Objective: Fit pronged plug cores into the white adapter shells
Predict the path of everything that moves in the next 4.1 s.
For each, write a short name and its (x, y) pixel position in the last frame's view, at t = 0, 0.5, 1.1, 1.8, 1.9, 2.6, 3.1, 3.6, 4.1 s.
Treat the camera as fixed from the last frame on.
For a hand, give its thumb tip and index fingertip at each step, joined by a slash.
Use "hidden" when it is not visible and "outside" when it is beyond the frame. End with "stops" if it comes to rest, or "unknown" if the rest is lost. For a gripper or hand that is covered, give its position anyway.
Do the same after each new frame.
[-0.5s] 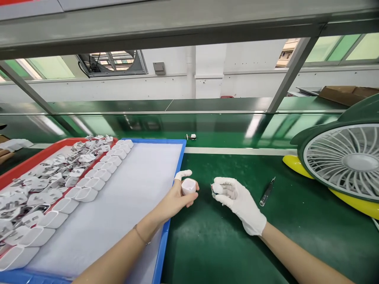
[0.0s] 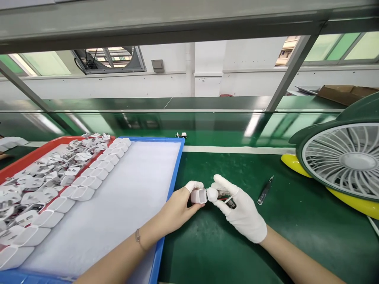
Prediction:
white adapter shell: (199, 196) (200, 199) (193, 189) (195, 190) (195, 190) (195, 191) (200, 194) (205, 200) (201, 197)
pronged plug core with circuit board: (217, 196) (215, 199) (224, 183) (225, 191) (223, 191) (223, 193) (218, 200) (218, 200) (221, 196)
left hand: (203, 202)/(204, 191) (204, 204)/(206, 190) (198, 194)/(197, 181) (199, 196)/(200, 184) (199, 196)/(200, 184) (199, 196)/(199, 183) (202, 201)/(203, 187) (206, 206)/(210, 192) (206, 201)/(210, 190)
right hand: (216, 199)/(216, 176) (215, 201)/(212, 179) (220, 189)/(218, 174) (216, 196)/(211, 182) (216, 196)/(210, 180) (219, 189)/(214, 174) (219, 201)/(215, 181) (218, 203)/(213, 177) (220, 201)/(225, 172)

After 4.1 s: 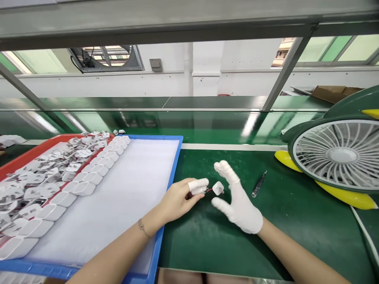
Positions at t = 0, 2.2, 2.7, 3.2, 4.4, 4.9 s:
pronged plug core with circuit board: hidden hidden hidden (222, 139) (208, 138) (210, 150)
left hand: (202, 194)/(206, 184) (49, 145)/(44, 144) unknown

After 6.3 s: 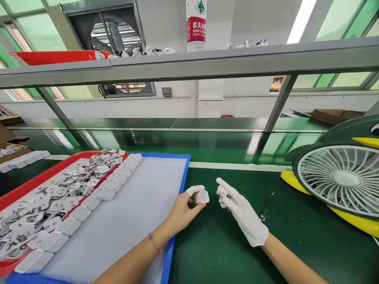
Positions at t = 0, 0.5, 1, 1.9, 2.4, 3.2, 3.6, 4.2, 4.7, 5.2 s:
white adapter shell: (202, 197) (206, 201) (206, 200) (207, 201) (207, 207) (206, 205) (204, 208) stops
pronged plug core with circuit board: (222, 193) (227, 194) (228, 190) (229, 191) (220, 202) (221, 202) (215, 205) stops
left hand: (204, 204)/(204, 190) (208, 207)/(209, 195) (207, 207)/(209, 195) (208, 208)/(210, 195) (211, 214)/(209, 205) (214, 214)/(210, 201) (210, 212)/(209, 200) (210, 212)/(210, 202) (206, 211)/(209, 203) (208, 212)/(211, 204)
right hand: (225, 191)/(221, 186) (225, 194)/(223, 185) (228, 193)/(223, 182) (231, 186)/(222, 181) (219, 208)/(219, 187) (223, 211)/(221, 194) (218, 214)/(214, 197) (219, 214)/(214, 198) (220, 212)/(213, 196) (219, 211)/(210, 196)

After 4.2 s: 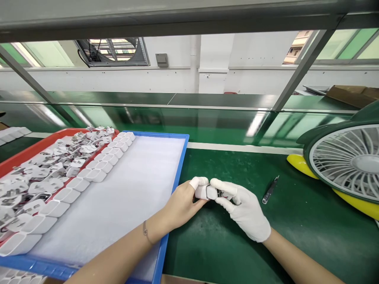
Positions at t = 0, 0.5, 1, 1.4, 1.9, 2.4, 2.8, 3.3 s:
white adapter shell: (201, 192) (202, 192) (203, 194) (208, 196) (209, 199) (205, 194) (204, 188) (206, 190)
pronged plug core with circuit board: (215, 192) (216, 192) (217, 194) (224, 195) (219, 187) (204, 177) (204, 173) (214, 205)
left hand: (208, 197)/(208, 186) (203, 195)/(207, 187) (206, 196)/(210, 189) (212, 202)/(218, 195) (219, 199)/(210, 196) (209, 184)/(208, 193) (210, 186)/(203, 185) (202, 193)/(209, 178)
right hand: (217, 198)/(214, 183) (219, 197)/(213, 181) (218, 196)/(209, 180) (218, 199)/(211, 176) (204, 207)/(211, 186) (204, 206)/(202, 188) (208, 204)/(201, 177) (220, 196)/(208, 184)

